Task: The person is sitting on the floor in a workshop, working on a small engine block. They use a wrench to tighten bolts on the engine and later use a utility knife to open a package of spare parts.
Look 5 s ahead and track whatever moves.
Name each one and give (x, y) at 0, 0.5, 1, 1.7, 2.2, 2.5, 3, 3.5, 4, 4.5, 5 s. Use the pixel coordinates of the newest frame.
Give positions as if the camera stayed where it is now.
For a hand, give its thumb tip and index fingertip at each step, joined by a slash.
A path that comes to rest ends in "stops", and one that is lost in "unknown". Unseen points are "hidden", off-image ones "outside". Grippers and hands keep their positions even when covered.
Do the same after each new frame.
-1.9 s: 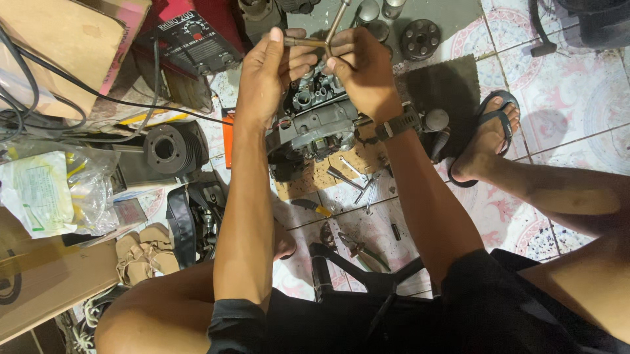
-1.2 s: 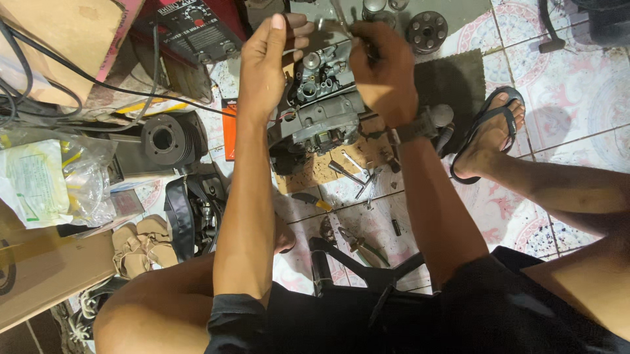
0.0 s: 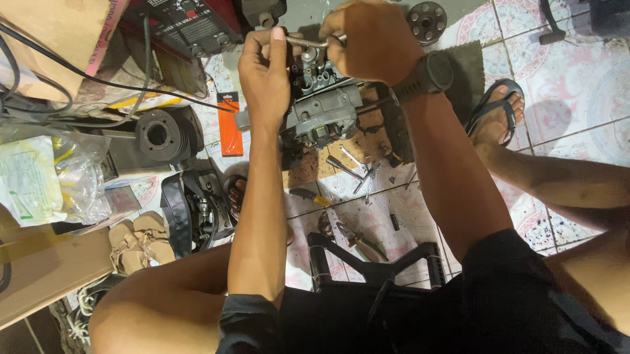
Y-shaped metal socket wrench: (328, 44) (323, 48) (314, 52) (308, 53) (312, 53) (310, 52) (363, 39) (432, 113) (405, 132) (401, 138) (400, 137)
left hand: (280, 33)/(287, 42) (289, 50)/(288, 40) (282, 37)/(294, 53) (288, 58)/(304, 70) (280, 49)/(307, 64) (279, 49)/(309, 68) (276, 72)/(287, 62) (336, 81)/(322, 76) (320, 82)/(321, 78) (321, 86)/(322, 81) (305, 88)/(309, 81)
right hand: (336, 41)/(325, 36) (319, 51)/(320, 38) (308, 58)/(328, 50) (314, 57)/(326, 52) (325, 60)/(327, 55) (321, 55)/(331, 60) (371, 13)/(379, 13) (437, 122)/(440, 120) (390, 135)/(399, 115) (398, 148)/(398, 138) (379, 163)/(375, 159)

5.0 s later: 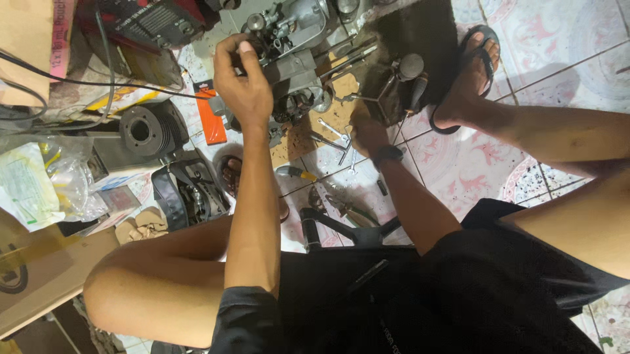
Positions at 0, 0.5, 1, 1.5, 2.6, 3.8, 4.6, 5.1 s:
left hand: (241, 45)/(247, 38) (201, 46)/(205, 36) (245, 30)/(237, 11) (257, 28)/(249, 12) (216, 49)/(228, 48) (222, 43)/(228, 41) (220, 44)/(226, 45) (217, 49)/(227, 46)
right hand: (358, 127)/(354, 124) (346, 128)/(353, 117) (347, 131)/(352, 120) (348, 135)/(353, 123) (387, 101)/(384, 115) (375, 105)/(376, 102) (376, 103)/(384, 92) (392, 88)/(393, 78)

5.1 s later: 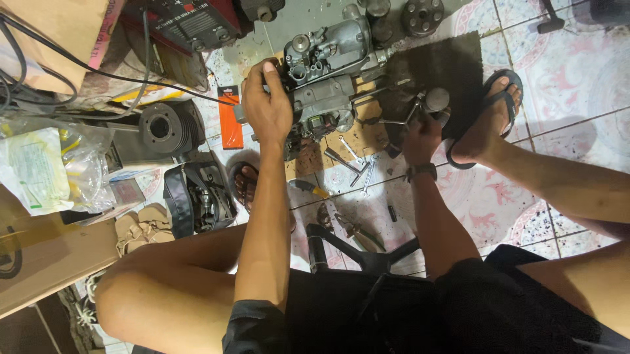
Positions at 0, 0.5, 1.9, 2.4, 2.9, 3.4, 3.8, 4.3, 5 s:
right hand: (419, 121)/(421, 110) (386, 53)/(395, 41) (314, 57)/(310, 52) (314, 56)/(311, 51) (314, 57)/(314, 41) (313, 59)/(307, 54) (314, 59)/(312, 56) (311, 59)/(313, 54) (385, 153)/(394, 141)

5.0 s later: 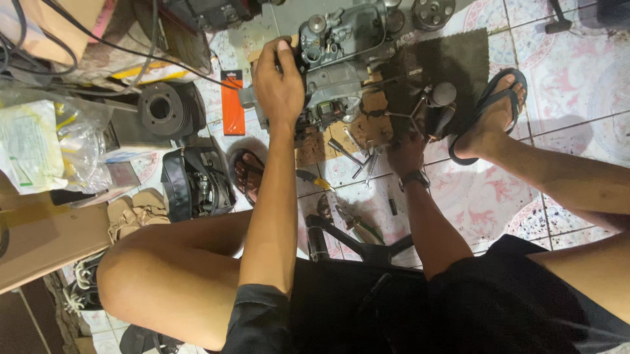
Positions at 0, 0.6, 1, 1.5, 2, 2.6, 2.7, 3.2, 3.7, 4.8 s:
yellow and black screwdriver: (444, 120) (460, 85) outside outside outside outside (336, 0) (331, 3) (330, 4) (325, 7)
left hand: (281, 46)/(288, 44) (302, 20)/(310, 8) (315, 32)/(327, 18) (315, 60)/(327, 27) (316, 60)/(326, 32) (317, 59)/(326, 34) (318, 59)/(325, 34) (323, 55)/(325, 34) (329, 45)/(326, 37) (329, 48)/(327, 33)
right hand: (390, 146)/(399, 135) (450, 88)/(464, 80) (379, 11)/outside (337, 15)/outside (334, 18)/outside (332, 21)/outside (332, 22)/outside (332, 25)/outside (321, 22)/outside (333, 24)/outside

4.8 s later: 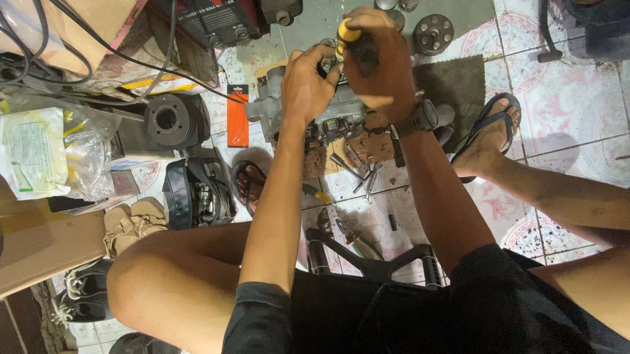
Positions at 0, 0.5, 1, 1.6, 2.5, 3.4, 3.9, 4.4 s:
left hand: (339, 68)/(337, 54) (336, 70)/(337, 55) (327, 76)/(337, 56) (328, 75)/(336, 56) (337, 68)/(338, 54) (336, 69)/(338, 54) (332, 72)/(337, 57) (325, 77)/(336, 57)
right hand: (349, 48)/(349, 23) (348, 43)/(355, 24) (356, 46)/(354, 25) (344, 44)/(352, 28) (346, 44)/(354, 31) (352, 44)/(356, 33) (347, 47)/(363, 35) (350, 49)/(362, 34)

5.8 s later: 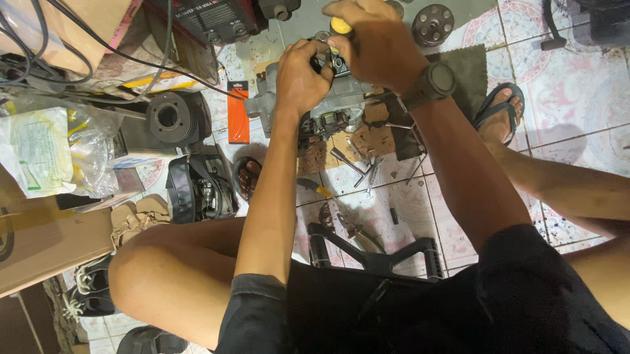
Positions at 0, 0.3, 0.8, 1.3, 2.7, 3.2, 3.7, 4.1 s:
yellow and black screwdriver: (341, 27) hidden hidden hidden hidden hidden (376, 34) (456, 129)
left hand: (325, 67)/(331, 52) (328, 64)/(328, 58) (331, 65)/(326, 63) (327, 66)/(331, 56) (331, 63)/(327, 59) (335, 63)/(326, 64) (339, 58)/(328, 41) (366, 106)/(368, 97)
right hand: (333, 38)/(327, 11) (327, 40)/(337, 30) (323, 28)/(332, 19) (332, 46)/(342, 31) unknown

